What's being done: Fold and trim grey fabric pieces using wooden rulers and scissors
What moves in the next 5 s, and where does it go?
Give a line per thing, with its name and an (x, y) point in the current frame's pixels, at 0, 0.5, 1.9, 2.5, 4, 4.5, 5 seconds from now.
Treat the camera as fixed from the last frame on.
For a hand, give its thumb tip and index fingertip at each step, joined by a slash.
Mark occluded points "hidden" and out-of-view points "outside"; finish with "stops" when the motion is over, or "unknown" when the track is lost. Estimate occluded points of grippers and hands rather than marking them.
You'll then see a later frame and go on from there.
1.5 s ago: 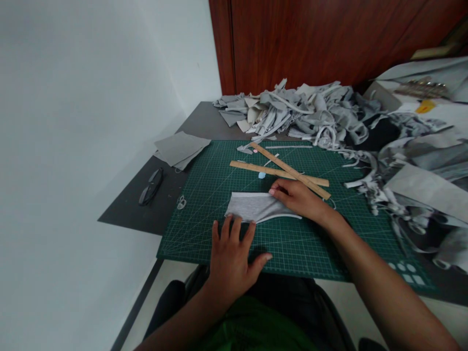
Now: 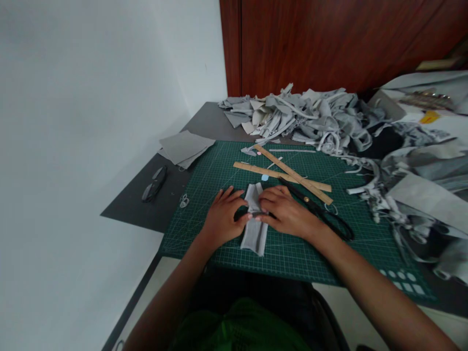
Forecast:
grey fabric piece: (255, 218) (265, 219) (266, 222) (261, 217) (248, 209) (253, 209) (254, 210)
left hand: (249, 215)/(248, 207) (253, 216)/(247, 208) (254, 231)/(249, 216) (249, 227)/(243, 213) (260, 217)/(253, 219) (270, 228)/(260, 203) (279, 242)/(263, 207)
right hand: (256, 219)/(261, 216) (271, 211)/(279, 210) (291, 219)/(281, 202) (270, 213)/(277, 200) (264, 207)/(258, 205) (267, 210)/(266, 203) (303, 182)/(304, 182)

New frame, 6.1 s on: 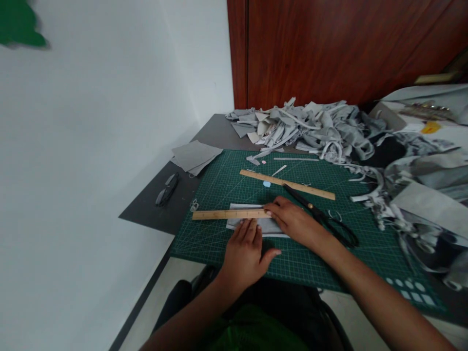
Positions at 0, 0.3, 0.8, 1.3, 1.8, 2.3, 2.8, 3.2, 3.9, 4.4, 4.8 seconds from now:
grey fabric piece: (260, 221) (260, 221) (264, 218) (264, 219) (264, 220) (265, 219) (266, 221) stops
wooden ruler: (246, 214) (249, 216) (249, 218) (248, 218) (249, 219) (249, 223) (250, 235) (245, 234) (249, 231) (251, 234) (252, 236)
black scissors: (312, 208) (312, 208) (309, 202) (342, 186) (349, 194) stops
left hand: (279, 250)/(262, 228) (268, 236)/(259, 235) (275, 235)/(273, 220) (274, 234)/(273, 220) (276, 236)/(274, 221) (276, 238)/(272, 225) (267, 236)/(272, 240) (259, 234)/(264, 239) (279, 246)/(277, 232) (304, 281)/(279, 232) (314, 297)/(278, 233)
right hand: (270, 213)/(263, 213) (272, 217)/(265, 216) (298, 201)/(304, 196) (332, 183)/(334, 183) (333, 185)/(339, 185) (269, 209)/(267, 212) (270, 207)/(269, 208) (274, 216)/(273, 212) (276, 213)/(267, 218) stops

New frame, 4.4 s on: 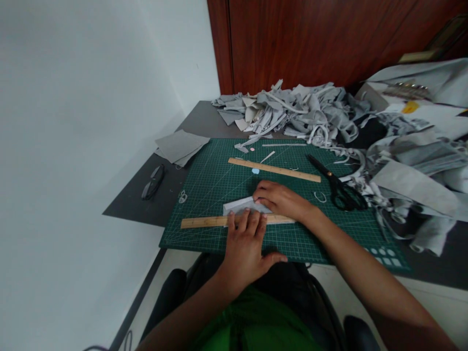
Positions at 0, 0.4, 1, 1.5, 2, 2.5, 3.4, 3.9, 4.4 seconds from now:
left hand: (290, 259)/(266, 216) (298, 272)/(266, 218) (293, 276)/(267, 220) (288, 274)/(269, 224) (283, 261)/(268, 223) (273, 242)/(270, 228) (246, 222)/(254, 225) stops
right hand: (258, 200)/(256, 204) (261, 199)/(257, 204) (262, 200)/(260, 206) (260, 196)/(261, 198) (258, 194)/(258, 195) stops

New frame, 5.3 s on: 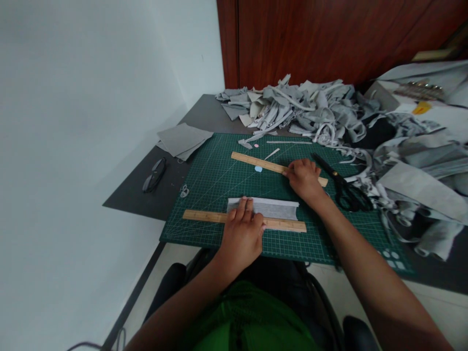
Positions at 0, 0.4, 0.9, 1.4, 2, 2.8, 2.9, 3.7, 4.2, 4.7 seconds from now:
grey fabric piece: (263, 211) (262, 211) (262, 213) (261, 208) (261, 213) (257, 205) (257, 205) (259, 202) stops
wooden ruler: (279, 169) (250, 174) (242, 208) (247, 212) (256, 206) (262, 193) (263, 191) (263, 185) stops
left hand: (261, 226)/(260, 224) (264, 229)/(260, 223) (263, 230)/(261, 225) (264, 235)/(257, 219) (265, 236)/(256, 217) (268, 237)/(257, 217) (267, 237)/(256, 217) (267, 224)/(257, 221) (260, 219)/(258, 222) (260, 217)/(257, 221)
right hand: (286, 171)/(287, 170) (272, 184)/(270, 187) (263, 206)/(264, 210) (266, 213)/(271, 209) (266, 206)/(265, 208) (267, 195)/(265, 196) (267, 193)/(265, 194) (266, 188)/(267, 185) (285, 188)/(281, 180) (283, 185)/(279, 179)

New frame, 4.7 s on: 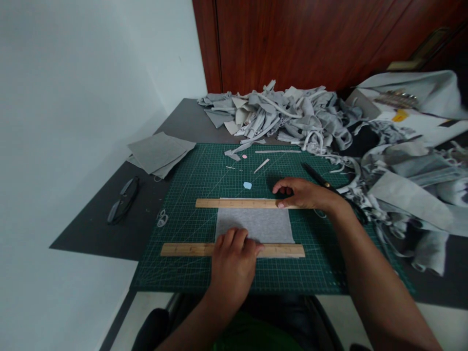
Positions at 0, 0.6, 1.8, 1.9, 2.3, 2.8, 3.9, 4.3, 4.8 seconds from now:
left hand: (255, 245)/(253, 250) (256, 245)/(260, 233) (260, 248)/(247, 203) (260, 248)/(247, 203) (260, 245)/(248, 204) (261, 246)/(250, 206) (268, 253)/(267, 256) stops
right hand: (277, 203)/(272, 195) (270, 193)/(268, 196) (274, 189)/(273, 194) (283, 184)/(284, 185) (283, 202)/(286, 195) (268, 227)/(265, 205) stops

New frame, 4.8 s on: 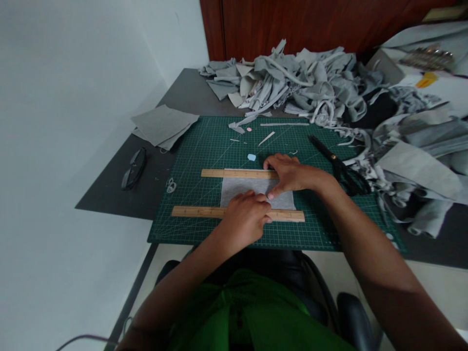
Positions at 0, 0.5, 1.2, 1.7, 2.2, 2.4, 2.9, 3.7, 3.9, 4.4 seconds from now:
left hand: (268, 217)/(267, 220) (268, 218)/(266, 220) (258, 220)/(265, 222) (258, 221)/(266, 221) (257, 221)/(264, 223) (257, 221)/(265, 222) (263, 220)/(267, 219) (261, 215)/(267, 213) stops

